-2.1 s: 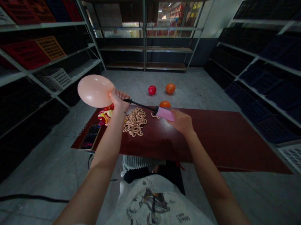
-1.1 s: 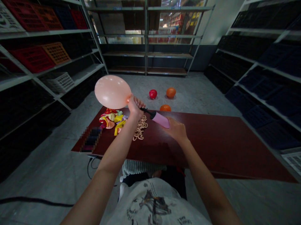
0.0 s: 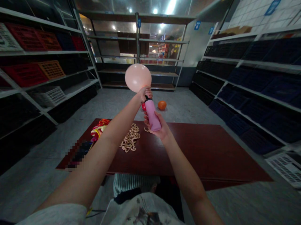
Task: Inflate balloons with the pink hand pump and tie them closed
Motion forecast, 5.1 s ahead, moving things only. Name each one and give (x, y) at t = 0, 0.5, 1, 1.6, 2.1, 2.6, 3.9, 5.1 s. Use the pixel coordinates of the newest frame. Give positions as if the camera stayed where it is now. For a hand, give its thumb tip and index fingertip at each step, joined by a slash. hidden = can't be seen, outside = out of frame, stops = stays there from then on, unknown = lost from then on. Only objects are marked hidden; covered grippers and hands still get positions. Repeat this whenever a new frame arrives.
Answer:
pale pink balloon: (138, 77) (128, 78) (134, 90) (118, 89) (102, 86) hidden (106, 123) (116, 119)
pink hand pump: (152, 115) (160, 120) (159, 116) (155, 123) (150, 125) (147, 129) (148, 136) (152, 133)
left hand: (151, 87)/(144, 91) (139, 78)/(132, 81) (146, 89)/(139, 93) (132, 88)/(126, 92) (127, 90)/(125, 97) unknown
right hand: (153, 111)/(146, 113) (165, 119)/(158, 122) (164, 114)/(159, 116) (160, 121)/(155, 127) (148, 130)/(147, 121) (150, 135)/(150, 126) (152, 139)/(151, 132) (153, 138)/(155, 130)

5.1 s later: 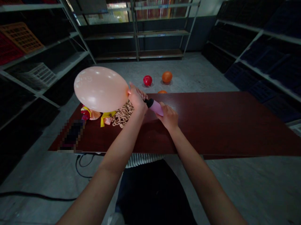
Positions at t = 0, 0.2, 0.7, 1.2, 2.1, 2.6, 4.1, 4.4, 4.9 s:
pale pink balloon: (102, 89) (97, 74) (29, 63) (105, 73) outside (110, 73) (103, 61) (38, 64) (31, 67)
left hand: (131, 84)/(137, 95) (128, 86)/(130, 94) (87, 71)/(93, 85) (129, 79)/(137, 91) (78, 58)/(92, 81) (131, 77)/(138, 92) (136, 73)/(140, 87) (111, 70)/(121, 87) (92, 61)/(99, 75)

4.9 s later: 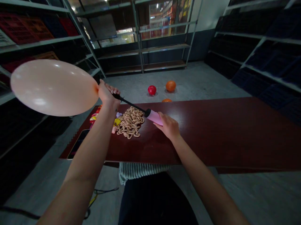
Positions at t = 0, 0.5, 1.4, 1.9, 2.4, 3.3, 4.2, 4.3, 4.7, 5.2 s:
pale pink balloon: (55, 88) (115, 86) (68, 57) (130, 66) (82, 60) (125, 62) (54, 74) (48, 74) (107, 71) (106, 71)
pink hand pump: (153, 116) (159, 113) (155, 115) (161, 111) (155, 116) (164, 111) (151, 119) (152, 119) (158, 114) (155, 115)
left hand: (100, 79)/(106, 90) (138, 87)/(142, 97) (107, 65)/(110, 81) (150, 82)/(151, 92) (125, 81)/(129, 95) (150, 78)/(153, 90) (100, 80)/(103, 93) (100, 76)/(103, 90) (139, 83)/(141, 94) (137, 89)/(136, 97)
right hand: (155, 122)/(158, 113) (158, 119)/(162, 111) (156, 121)/(160, 111) (159, 118)/(165, 109) (154, 123)/(158, 113) (161, 116)/(167, 109) (155, 124)/(156, 114) (155, 123)/(157, 114) (158, 119)/(163, 111) (157, 121)/(160, 112)

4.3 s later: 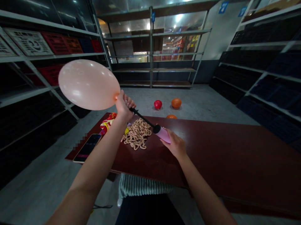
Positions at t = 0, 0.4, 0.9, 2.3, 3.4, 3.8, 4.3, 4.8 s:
pale pink balloon: (89, 84) (129, 86) (129, 86) (126, 103) (131, 75) (130, 98) (100, 100) (124, 65)
pink hand pump: (162, 133) (167, 129) (164, 129) (163, 130) (170, 127) (164, 129) (159, 134) (169, 127)
left hand: (124, 90)/(125, 101) (153, 99)/(154, 108) (151, 103)/(150, 111) (148, 108)/(148, 115) (156, 94)/(157, 105) (148, 104)/(149, 113) (126, 103)/(125, 111) (151, 81)/(150, 96)
right hand: (163, 138)/(166, 129) (166, 134)/(171, 127) (164, 135)/(168, 128) (164, 136)/(168, 127) (167, 134)/(172, 126) (164, 136)/(168, 127) (160, 139)/(162, 129) (165, 134)/(171, 126)

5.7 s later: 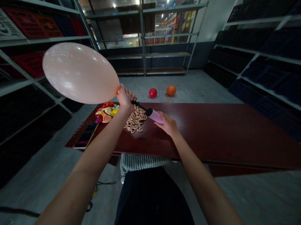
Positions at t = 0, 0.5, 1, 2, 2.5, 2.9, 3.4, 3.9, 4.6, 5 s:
pale pink balloon: (80, 73) (92, 33) (147, 51) outside (143, 34) (109, 52) outside (139, 44) (96, 38) outside
pink hand pump: (154, 116) (161, 111) (166, 108) (150, 108) (156, 108) (151, 108) (149, 109) (154, 106) (149, 108) (149, 94)
left hand: (122, 82)/(126, 94) (132, 51)/(134, 69) (165, 78)/(162, 87) (126, 41)/(126, 59) (156, 79)/(155, 87) (140, 73)/(140, 81) (124, 39)/(125, 54) (151, 75)/(151, 83) (128, 65)/(129, 76) (78, 39)/(87, 55)
right hand: (156, 122)/(158, 112) (158, 118)/(163, 109) (162, 115)/(168, 107) (150, 115)/(152, 108) (153, 113)/(156, 108) (150, 115)/(153, 108) (148, 116)/(152, 109) (151, 113)/(155, 107) (150, 115)/(152, 107) (154, 104)/(155, 93)

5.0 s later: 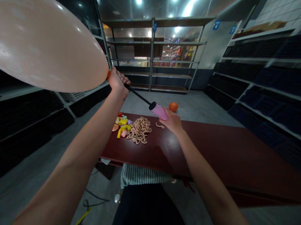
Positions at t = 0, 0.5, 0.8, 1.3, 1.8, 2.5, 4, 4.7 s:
pale pink balloon: (49, 45) (108, 92) (96, 95) (69, 102) (99, 88) (91, 106) (114, 100) (89, 102)
pink hand pump: (158, 111) (158, 120) (160, 125) (166, 134) (158, 128) (167, 137) (163, 124) (168, 133)
left hand: (113, 66)/(117, 78) (131, 94)/(139, 101) unknown
right hand: (160, 119)/(162, 109) (156, 127)/(162, 116) (161, 131)/(168, 123) (169, 140)/(169, 128) (160, 136)/(161, 126) (172, 143)/(170, 134) (166, 132)/(166, 124) (171, 140)/(169, 129)

